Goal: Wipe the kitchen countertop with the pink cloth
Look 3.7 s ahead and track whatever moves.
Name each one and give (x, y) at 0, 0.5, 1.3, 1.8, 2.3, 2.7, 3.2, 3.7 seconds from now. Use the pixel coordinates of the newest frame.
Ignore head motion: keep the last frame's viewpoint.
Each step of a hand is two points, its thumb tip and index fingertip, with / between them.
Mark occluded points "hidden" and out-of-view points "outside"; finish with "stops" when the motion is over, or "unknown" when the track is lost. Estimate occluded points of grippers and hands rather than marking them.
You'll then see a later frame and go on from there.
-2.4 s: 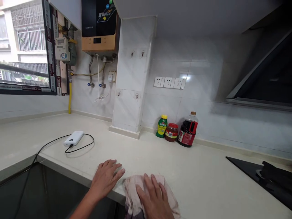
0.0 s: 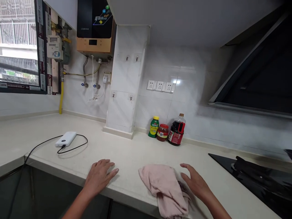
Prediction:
pink cloth: (165, 187) (143, 182) hidden hidden (167, 158) (130, 164) (200, 183) hidden
right hand: (177, 170)/(177, 165) (130, 181)/(131, 169) unknown

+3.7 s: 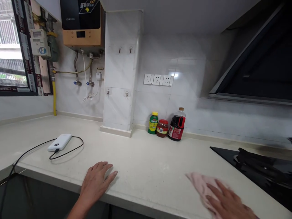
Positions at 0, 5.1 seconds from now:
left hand: (114, 172)/(113, 167) (173, 200)/(170, 180)

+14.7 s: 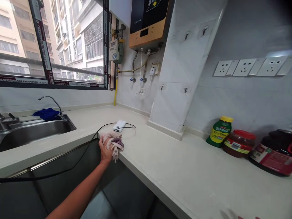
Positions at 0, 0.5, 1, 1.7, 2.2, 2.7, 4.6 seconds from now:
pink cloth: (113, 144) (134, 161) (168, 192) (166, 182) outside outside outside
left hand: (112, 143)/(111, 139) (134, 167)/(130, 157) outside/(167, 196) (152, 150)/(153, 152) (156, 157)/(155, 157) (157, 160)/(155, 157) (152, 160)/(151, 155)

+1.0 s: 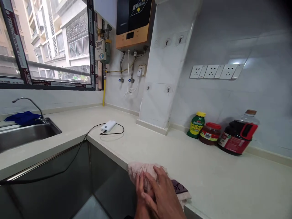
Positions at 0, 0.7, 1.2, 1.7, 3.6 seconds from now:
pink cloth: (156, 181) (154, 173) outside outside outside
left hand: (158, 212)/(155, 186) (141, 146)/(142, 147) (145, 152)/(144, 152) (146, 155)/(144, 152) (141, 155)/(141, 151)
right hand: (146, 192)/(145, 175) (137, 168)/(134, 158) outside outside/(236, 218) outside

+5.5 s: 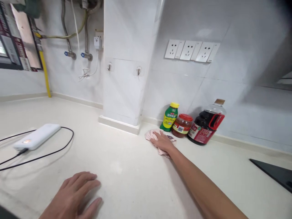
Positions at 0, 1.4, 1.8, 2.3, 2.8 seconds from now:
pink cloth: (161, 141) (251, 203) (111, 218) outside hidden
left hand: (97, 202)/(99, 187) (97, 197)/(98, 183) (93, 192)/(97, 180) (94, 192)/(96, 182) (95, 191)/(97, 180)
right hand: (150, 140)/(153, 133) (205, 182)/(208, 171) outside/(101, 196) outside/(231, 203) unknown

